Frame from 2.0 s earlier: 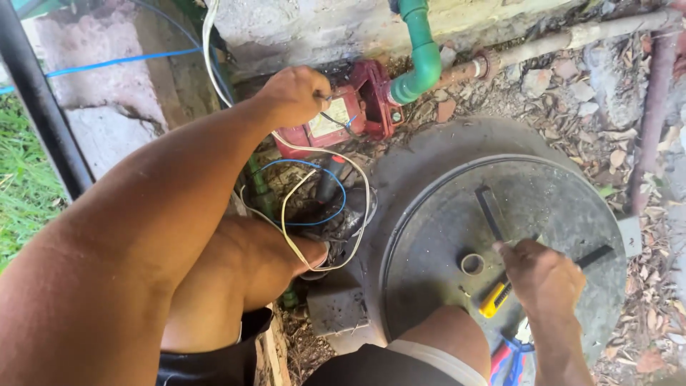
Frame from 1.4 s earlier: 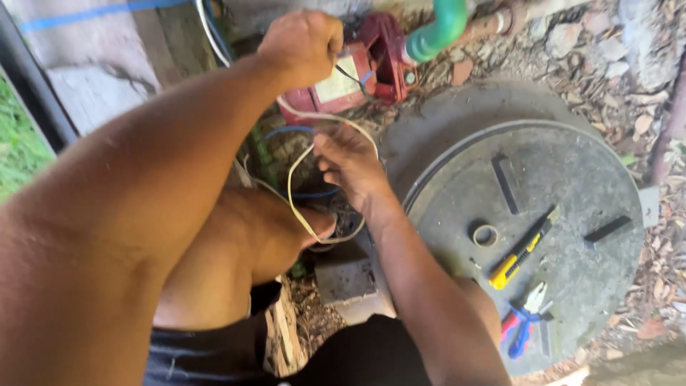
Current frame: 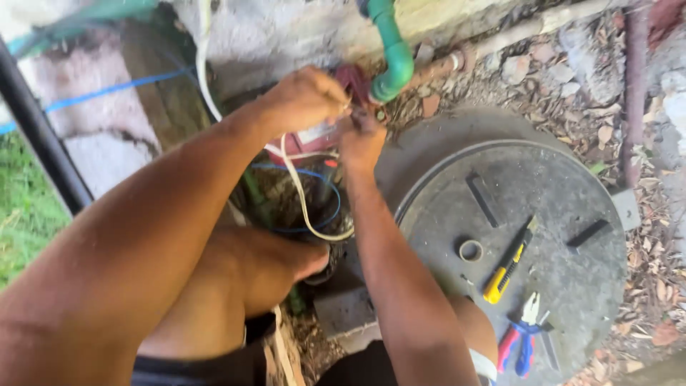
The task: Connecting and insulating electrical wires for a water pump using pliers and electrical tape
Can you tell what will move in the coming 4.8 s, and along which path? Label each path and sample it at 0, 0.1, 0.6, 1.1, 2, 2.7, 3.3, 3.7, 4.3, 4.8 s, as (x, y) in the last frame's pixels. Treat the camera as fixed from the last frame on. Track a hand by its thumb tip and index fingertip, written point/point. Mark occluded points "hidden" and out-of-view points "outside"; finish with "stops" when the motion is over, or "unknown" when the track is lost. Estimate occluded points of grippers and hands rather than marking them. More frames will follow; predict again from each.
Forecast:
white two-core cable: (304, 212) (298, 214) (291, 214) (291, 216) (295, 214) (296, 216) (299, 218) (316, 205) (310, 209) (298, 217)
short black pump wires: (354, 110) (352, 111) (343, 116) (339, 125) (335, 119) (332, 118) (329, 118) (327, 113) hidden hidden
left hand: (336, 108)/(343, 120) (323, 106)/(337, 113) (339, 117)/(335, 117) (336, 123)/(339, 116) (327, 131)/(348, 123) (328, 134)/(333, 123) (325, 117)/(324, 121) (311, 106)/(324, 108) (302, 109)/(309, 123) (325, 126)/(325, 126)
right hand: (344, 114)/(341, 106) (345, 118)/(348, 104) (332, 124)/(336, 120) (330, 132)/(336, 120) (335, 128)/(333, 120) (330, 129)/(333, 129) (331, 126)/(328, 122) (324, 115)/(341, 99) (332, 116)/(329, 110) (330, 115)/(337, 117)

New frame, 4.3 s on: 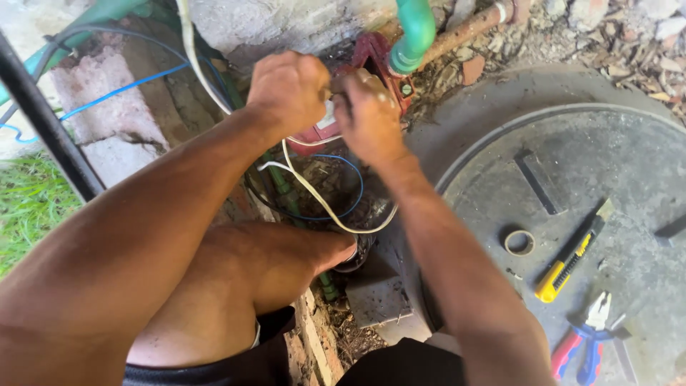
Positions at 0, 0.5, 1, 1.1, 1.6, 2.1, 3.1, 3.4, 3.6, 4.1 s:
white two-core cable: (322, 202) (308, 212) (300, 216) (301, 214) (306, 215) (299, 211) (317, 211) (292, 209) (297, 207) (302, 221)
short black pump wires: hidden hidden (336, 108) (332, 90) hidden hidden (327, 95) (329, 93) (334, 95) hidden
left hand: (305, 92)/(315, 107) (333, 109)/(333, 109) (328, 101)/(335, 110) (327, 97)/(333, 97) (317, 109)/(319, 107) (319, 106)/(320, 102) (315, 94)/(326, 101) (327, 98)/(329, 99) (326, 108)/(329, 98) (328, 101)/(333, 97)
right hand: (340, 96)/(336, 89) (335, 95)/(343, 97) (338, 107)/(336, 105) (337, 86)/(343, 108) (335, 108)/(338, 101) (320, 104)/(334, 103) (333, 96)/(335, 89) (335, 99)/(333, 94) stops

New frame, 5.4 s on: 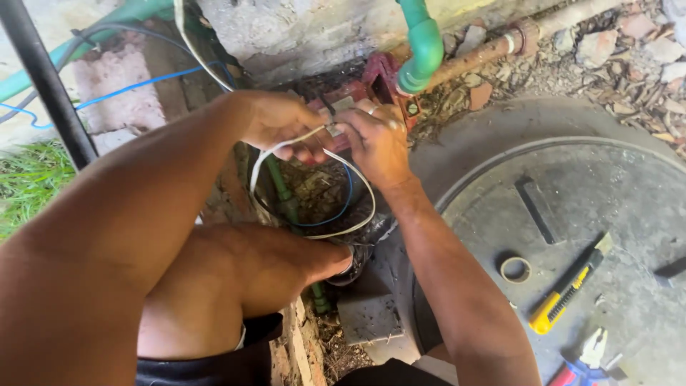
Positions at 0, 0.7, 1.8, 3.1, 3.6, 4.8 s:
white two-core cable: (281, 220) (289, 225) (290, 228) stops
short black pump wires: (328, 108) (342, 113) (333, 113) (347, 96) (344, 95) (339, 91)
left hand: (338, 123)/(334, 149) (331, 123)/(327, 132) (330, 151)/(324, 137) (343, 119)/(352, 97) (340, 115)/(348, 92) (338, 105)/(346, 96)
right hand: (334, 121)/(333, 122) (341, 118)/(340, 117) (338, 135)/(342, 115) (358, 91)/(356, 80) (355, 103)/(359, 73) (348, 95)/(349, 89)

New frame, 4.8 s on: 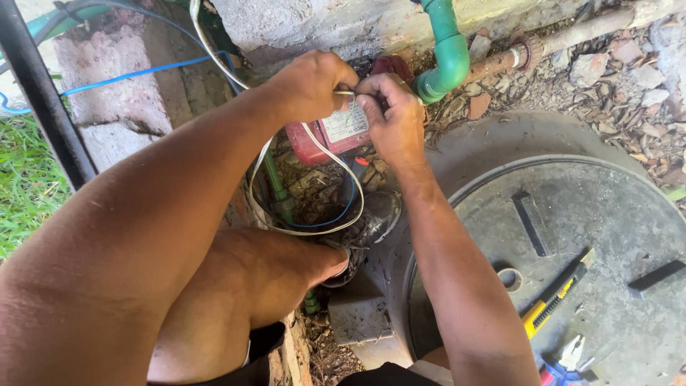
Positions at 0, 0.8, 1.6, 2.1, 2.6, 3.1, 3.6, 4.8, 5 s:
short black pump wires: (350, 93) (359, 105) (364, 105) (353, 101) (350, 116) (361, 109) (358, 111) (363, 116) (359, 122)
left hand: (347, 107)/(356, 98) (327, 92)/(332, 103) (329, 93)/(339, 104) (319, 105)/(328, 111) (315, 102)/(329, 111) (332, 99)/(346, 105) (331, 103)/(341, 115) (351, 101)/(349, 110) (353, 106)/(342, 114)
right hand: (360, 99)/(363, 93) (365, 83)/(361, 94) (361, 105)/(376, 98) (347, 108)/(350, 107) (348, 110)/(352, 106) (361, 107)/(364, 103) (360, 126)/(359, 122) (349, 141)/(346, 130) (364, 103)/(339, 113)

